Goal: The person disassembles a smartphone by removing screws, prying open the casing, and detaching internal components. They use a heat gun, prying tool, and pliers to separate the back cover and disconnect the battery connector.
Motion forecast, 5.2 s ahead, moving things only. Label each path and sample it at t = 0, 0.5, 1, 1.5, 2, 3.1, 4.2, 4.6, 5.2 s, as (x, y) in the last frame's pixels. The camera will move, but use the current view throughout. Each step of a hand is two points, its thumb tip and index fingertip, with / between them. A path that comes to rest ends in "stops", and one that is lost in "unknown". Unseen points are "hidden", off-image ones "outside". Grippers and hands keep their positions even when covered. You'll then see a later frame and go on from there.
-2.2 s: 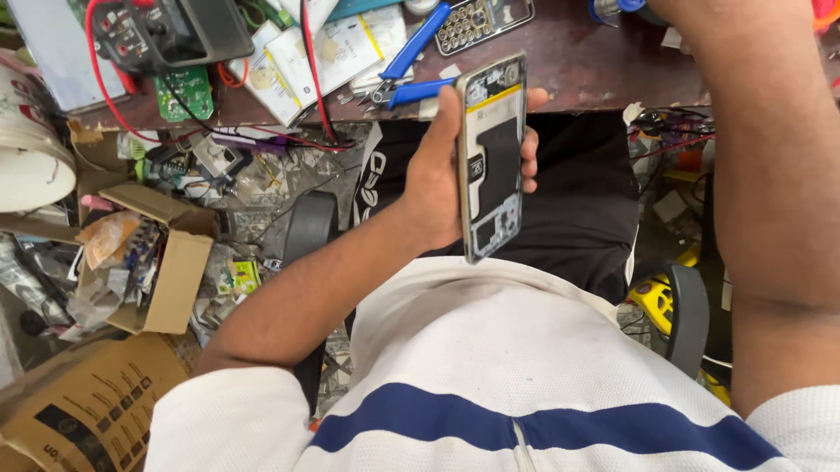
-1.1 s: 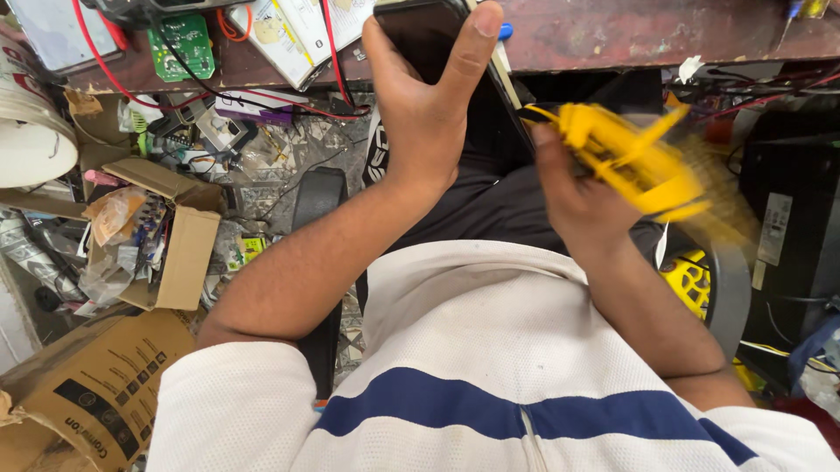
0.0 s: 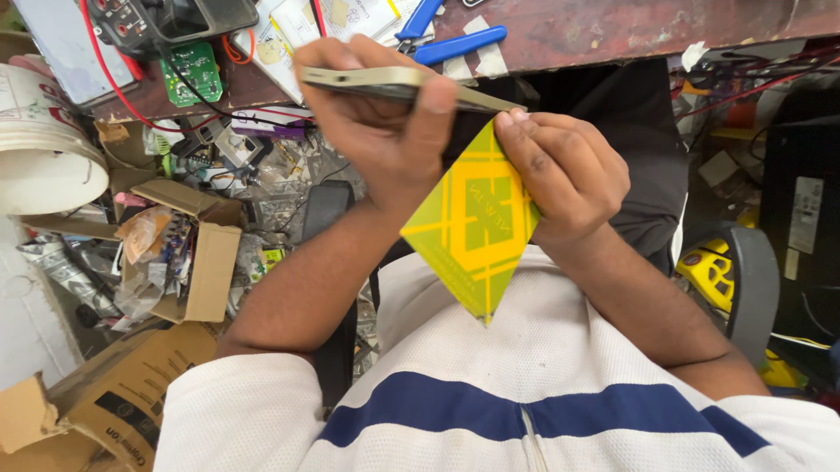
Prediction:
smartphone with back cover removed: (409, 89) (404, 137) (395, 114) (485, 131) (616, 169) (543, 260) (562, 296) (571, 287) (606, 252)
yellow patterned plastic prying card: (475, 223) (498, 238) (517, 224) (641, 182) (808, 208) (631, 180) (612, 210) (633, 206) (634, 209)
left hand: (448, 92)/(362, 69) (453, 181)/(340, 111) (408, 107)/(327, 90) (486, 213)/(362, 127) (637, 314)/(523, 211) (521, 319)/(542, 236) (556, 234)/(538, 229) (592, 212)/(550, 212) (622, 174)/(592, 181)
right hand: (491, 144)/(503, 109) (501, 151)/(515, 127) (497, 156)/(511, 132) (599, 75)/(624, 67) (753, 66)/(808, 46) (586, 251)/(551, 223) (711, 105)/(718, 90) outside (629, 195)/(576, 145)

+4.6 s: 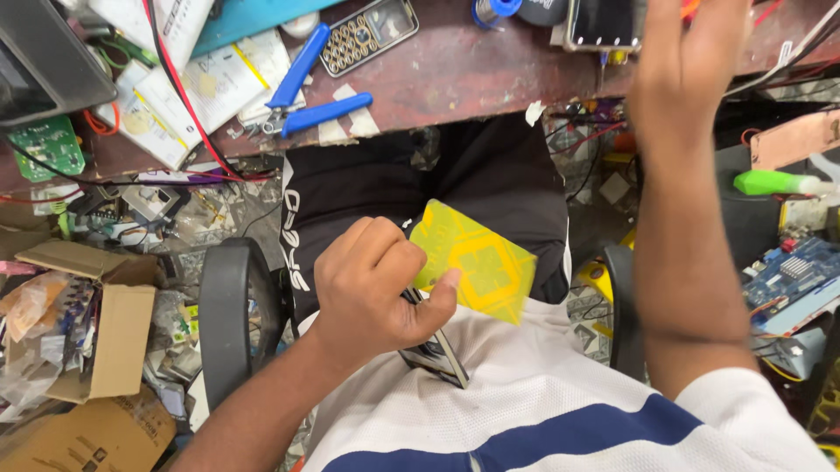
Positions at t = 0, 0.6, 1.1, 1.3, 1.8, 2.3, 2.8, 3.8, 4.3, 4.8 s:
smartphone with back cover removed: (430, 341) (458, 305) (447, 292) (446, 294) (453, 316) (471, 332) (480, 332) (454, 301) (432, 283) (435, 257)
yellow patterned plastic prying card: (475, 262) (490, 258) (483, 199) (450, 246) (453, 265) (471, 302) (497, 270) (559, 193) (613, 121) (617, 135)
left hand: (444, 269)/(407, 273) (468, 232)/(439, 243) (441, 220)/(422, 223) (420, 222)/(413, 222) (444, 245)/(426, 243) (479, 262)/(448, 259) (475, 265)/(448, 263) (446, 232)/(420, 234) (411, 210)/(389, 213) (409, 182)/(389, 185)
right hand: outside (479, 248)/(441, 202) (478, 206)/(461, 187) (441, 263)/(424, 248) (438, 284)/(412, 262) (452, 282)/(422, 268) (457, 292)/(442, 289) (543, 156)/(587, 89) (582, 40)/outside (583, 74)/outside

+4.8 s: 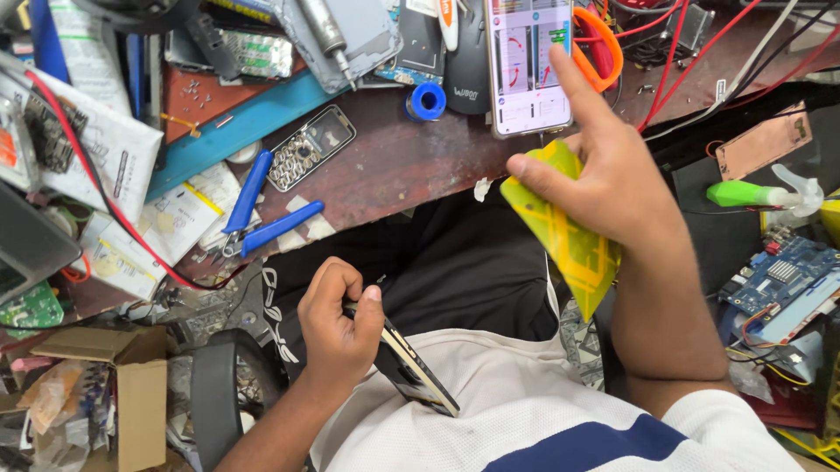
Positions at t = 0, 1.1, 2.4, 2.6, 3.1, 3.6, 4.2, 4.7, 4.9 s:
smartphone with back cover removed: (407, 363) (405, 329) (400, 374) (398, 376) (407, 378) (362, 454) (383, 340) (425, 334) (434, 341)
yellow patterned plastic prying card: (564, 226) (565, 141) (582, 138) (584, 135) (465, 312) (492, 262) (554, 238) (598, 307) (608, 335)
left hand: (372, 290)/(354, 297) (371, 260)/(354, 269) (372, 300)/(351, 307) (369, 303)/(348, 311) (378, 302)/(382, 299) outside/(370, 424) (407, 381)/(373, 278) (471, 350)/(411, 307) (462, 353)/(399, 321)
right hand: (521, 172)/(564, 52) (505, 82)/outside (524, 72)/outside (553, 90)/outside (501, 300)/(482, 272) (501, 294)/(487, 280) (503, 288)/(493, 274) (493, 322)/(511, 305) (500, 324)/(514, 307)

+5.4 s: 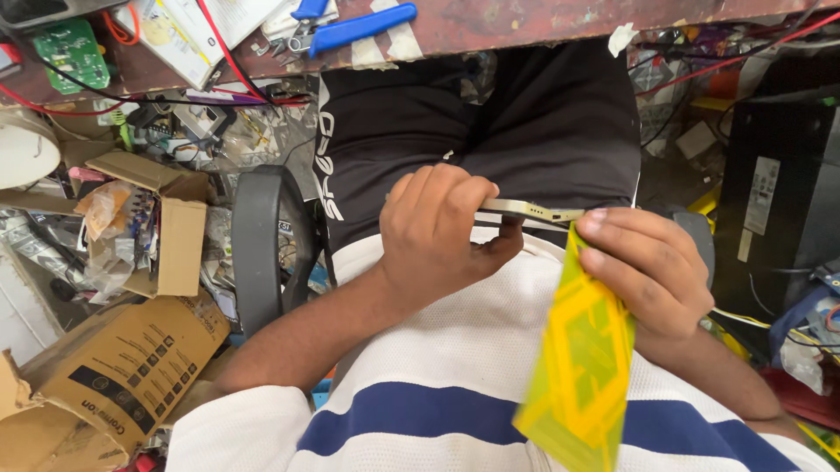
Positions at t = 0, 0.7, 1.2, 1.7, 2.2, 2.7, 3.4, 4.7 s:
smartphone with back cover removed: (496, 212) (499, 221) (484, 219) (485, 231) (495, 229) (490, 241) (492, 250) (496, 246)
yellow patterned plastic prying card: (581, 361) (602, 373) (604, 380) (594, 367) (590, 322) (565, 341) (538, 326) (505, 314)
left hand: (507, 208)/(488, 184) (520, 227)/(494, 198) (510, 218)/(502, 210) (509, 225)/(511, 218) (510, 233)/(519, 209) (517, 235)/(518, 224) (528, 250)/(518, 245) (487, 265)/(472, 252)
right hand: (562, 262)/(584, 243) (564, 285)/(592, 264) (564, 284)/(579, 255) (571, 281)/(582, 249) (568, 255)/(580, 222) (558, 251)/(578, 240) (559, 266)/(571, 245) (537, 256)/(529, 241)

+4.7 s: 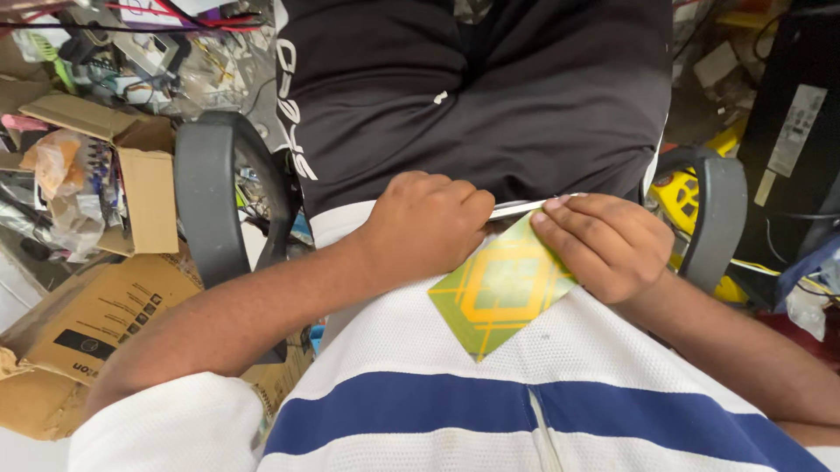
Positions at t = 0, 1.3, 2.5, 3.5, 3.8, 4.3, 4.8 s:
smartphone with back cover removed: (496, 212) (506, 217) (394, 164) (439, 110) (434, 96) (439, 88) (432, 90)
yellow patterned plastic prying card: (505, 286) (531, 306) outside stops
left hand: (485, 234)/(468, 221) (514, 245)/(493, 217) (395, 119)/(337, 79) (447, 83)/(430, 19) (435, 71)/(419, 12) (436, 69)/(418, 15) (422, 68)/(404, 13)
right hand: (546, 228)/(538, 211) (555, 242)/(553, 228) unknown

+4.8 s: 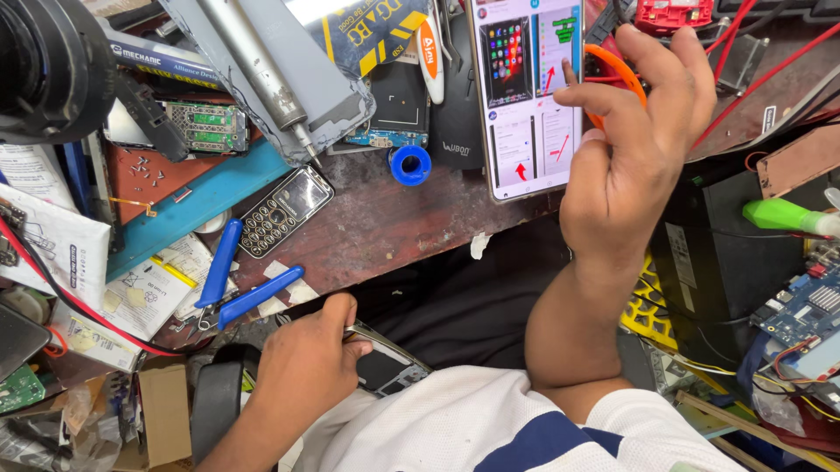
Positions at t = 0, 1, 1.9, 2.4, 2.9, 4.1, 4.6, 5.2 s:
smartphone with back cover removed: (378, 361) (380, 360) (382, 356) (388, 372) (302, 454) (337, 365) (363, 372) (426, 368)
left hand: (369, 344)/(347, 315) (369, 345)/(344, 321) (370, 342)/(346, 314) (383, 359)/(363, 333) (284, 449)/(238, 437) (376, 465)/(242, 372) (321, 438)/(248, 384) (362, 432)/(318, 389)
right hand: (596, 136)/(568, 104) (602, 134)/(570, 121) (599, 138)/(563, 119) (586, 208)/(574, 190) outside/(300, 420) (407, 325)/(348, 310) (430, 342)/(365, 319) (493, 363)/(389, 345)

